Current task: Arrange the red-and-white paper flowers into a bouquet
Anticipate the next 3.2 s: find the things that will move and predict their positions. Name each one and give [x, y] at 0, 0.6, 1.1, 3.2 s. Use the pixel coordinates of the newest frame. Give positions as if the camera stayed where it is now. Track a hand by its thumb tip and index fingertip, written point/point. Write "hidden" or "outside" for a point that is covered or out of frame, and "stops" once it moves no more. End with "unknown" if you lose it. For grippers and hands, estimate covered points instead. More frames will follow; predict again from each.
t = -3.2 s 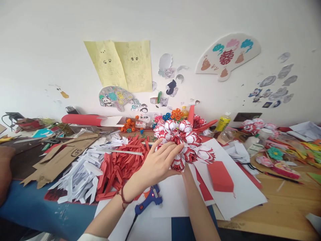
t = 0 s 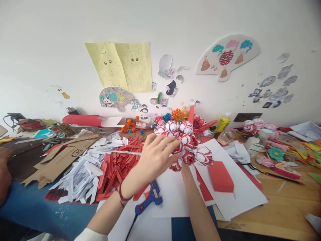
red-and-white paper flower bouquet: [181, 143] [180, 145] [173, 144] [175, 143]
left hand: [181, 155]/[180, 143] [208, 197]/[212, 190] [198, 182]/[206, 171] [197, 163]/[199, 158]

